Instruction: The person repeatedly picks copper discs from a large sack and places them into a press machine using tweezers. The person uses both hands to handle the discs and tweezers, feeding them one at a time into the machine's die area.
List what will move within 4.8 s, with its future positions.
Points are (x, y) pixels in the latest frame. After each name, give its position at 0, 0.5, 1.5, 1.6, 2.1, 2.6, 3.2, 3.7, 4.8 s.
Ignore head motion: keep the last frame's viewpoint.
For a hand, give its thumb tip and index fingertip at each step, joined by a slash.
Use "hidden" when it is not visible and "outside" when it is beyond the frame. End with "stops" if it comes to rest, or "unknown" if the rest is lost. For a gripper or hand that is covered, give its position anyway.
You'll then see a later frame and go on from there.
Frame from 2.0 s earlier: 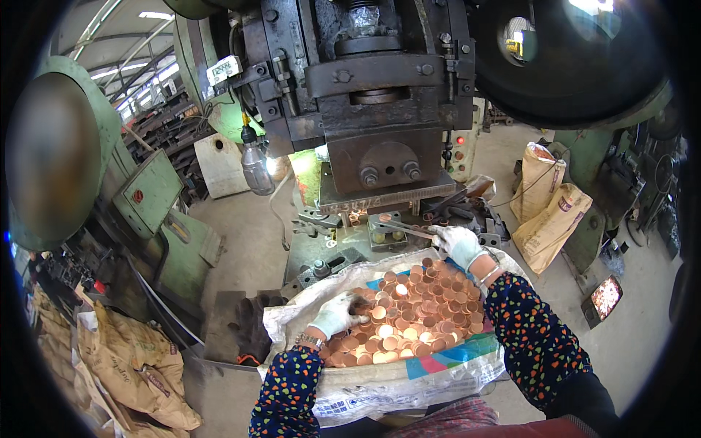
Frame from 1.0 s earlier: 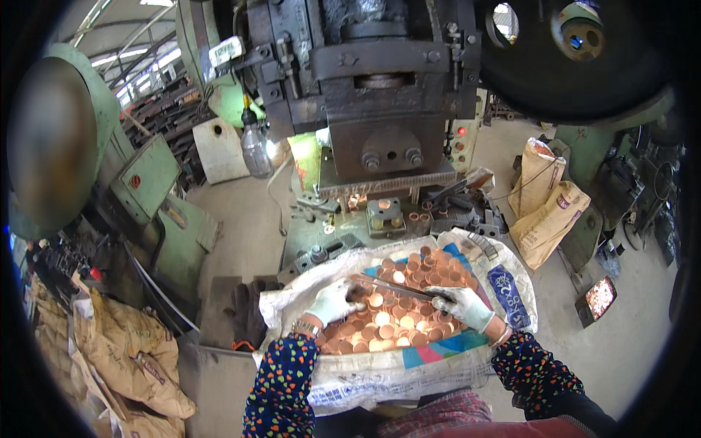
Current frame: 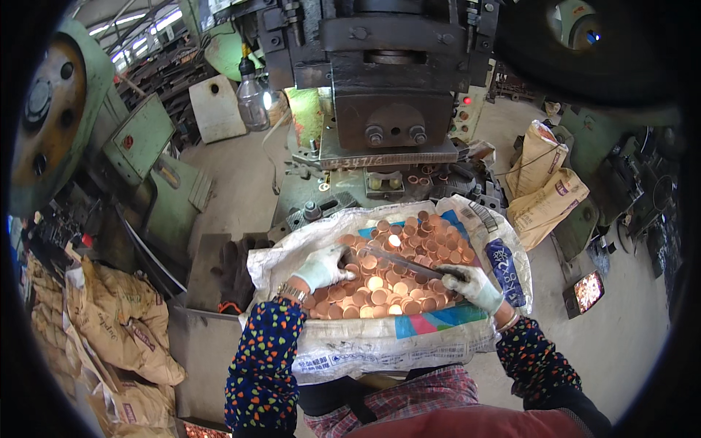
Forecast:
long metal tweezers: (403, 263) (430, 171) (426, 170) (420, 171) (425, 177) (423, 219) (425, 174) (414, 170) (441, 162)
copper ring blank: (384, 165) (384, 165) (384, 165) (384, 165) (377, 173) (376, 173) (361, 196) (355, 224) (352, 226)
left hand: (354, 277)/(348, 255) (345, 242)/(343, 233) (353, 229)/(351, 219) (353, 203)/(349, 195) (364, 177)/(355, 177) (378, 168)/(357, 178) (356, 190)/(355, 185) (354, 219)/(353, 214) (349, 218)/(349, 213)
right hand: (447, 280)/(441, 269) (457, 182)/(453, 172) (441, 174)/(442, 172) (440, 177)/(440, 173) (461, 191)/(456, 184) (457, 235)/(451, 224) (453, 187)/(450, 173) (440, 177)/(439, 170) (457, 170)/(458, 162)

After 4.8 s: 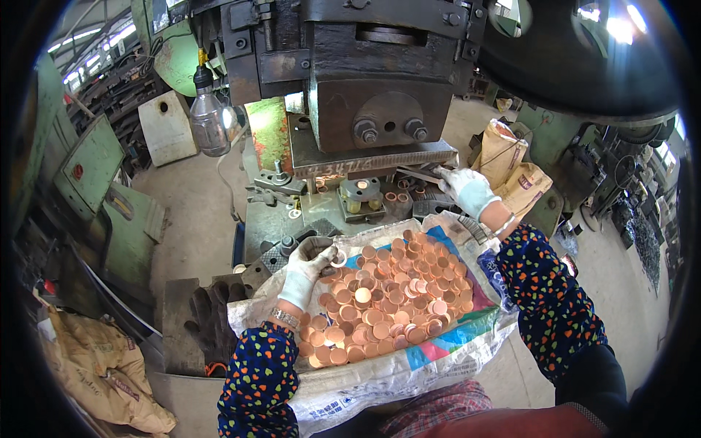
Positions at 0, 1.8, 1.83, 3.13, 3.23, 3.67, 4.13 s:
long metal tweezers: (423, 176) (412, 265) stops
copper ring blank: (337, 257) (430, 318) stops
left hand: (331, 248)/(330, 242) (409, 317)/(404, 309) (410, 318)/(404, 309) (406, 312)/(404, 311) (405, 311)/(404, 310) (407, 310)/(405, 304) (413, 313)/(411, 307)
right hand: (441, 183)/(440, 175) (444, 316)/(418, 296) (444, 316)/(419, 296) (444, 307)/(419, 298) (444, 307)/(419, 301) (442, 307)/(419, 305) (442, 305)/(424, 308)

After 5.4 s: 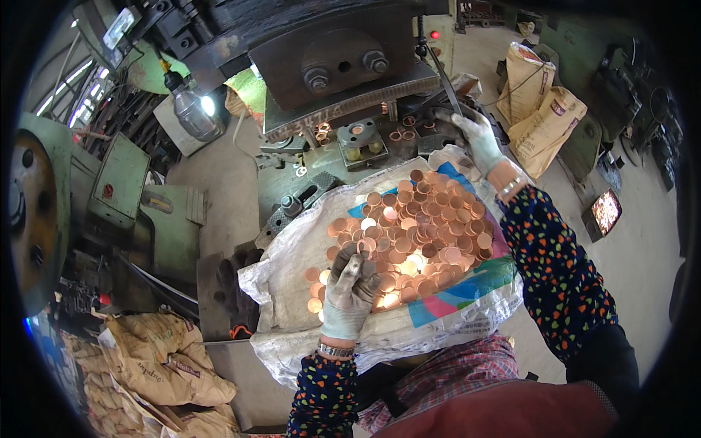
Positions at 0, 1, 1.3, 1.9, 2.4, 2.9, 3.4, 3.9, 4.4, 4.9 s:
long metal tweezers: (446, 83) (460, 180) (458, 179) (458, 181) (475, 175) (466, 184) (461, 186) (461, 186) (462, 186) (458, 190)
copper ring blank: (363, 250) (357, 257) (357, 257) (359, 253) (363, 246) (379, 210) (405, 163) (425, 126) stops
left hand: (351, 263)/(354, 247) (353, 272)/(359, 256) (352, 272)/(358, 257) (355, 271)/(354, 252) (357, 261)/(355, 249) (375, 219)/(377, 210) (370, 158)/(374, 152) (383, 248)/(380, 235) (374, 260)/(371, 247) (386, 269)/(383, 258)
right hand: (455, 114)/(447, 110) (486, 228)/(470, 212) (486, 229)/(470, 213) (485, 228)/(469, 214) (494, 229)/(476, 212) (493, 236)/(469, 220) (491, 237)/(467, 221) (491, 235)/(468, 220) (490, 235)/(468, 219) (489, 240)/(465, 224)

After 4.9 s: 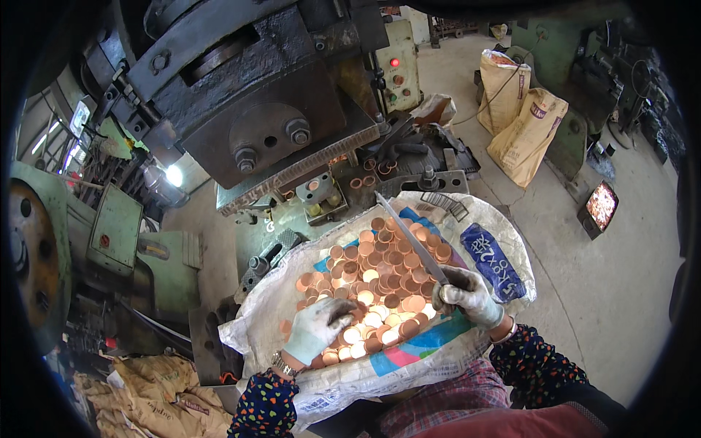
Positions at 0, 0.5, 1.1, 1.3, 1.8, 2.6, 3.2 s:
long metal tweezers: (413, 241) (404, 246) (417, 245) (410, 250) (410, 257) (353, 188) (345, 184)
copper disc: hidden (330, 292) (326, 280) (328, 269) (314, 187) stops
left hand: (352, 320)/(349, 308) (335, 297)/(335, 287) (320, 279)/(325, 274) (319, 272)/(321, 263) (308, 188)/(296, 192) (305, 199)/(299, 189) (320, 360)/(315, 346)
right hand: (446, 291)/(427, 272) (439, 287)/(424, 272) (441, 290)/(429, 268) (437, 293)/(428, 270) (436, 294)/(428, 271) (373, 200)/(373, 181) (369, 192)/(363, 175)

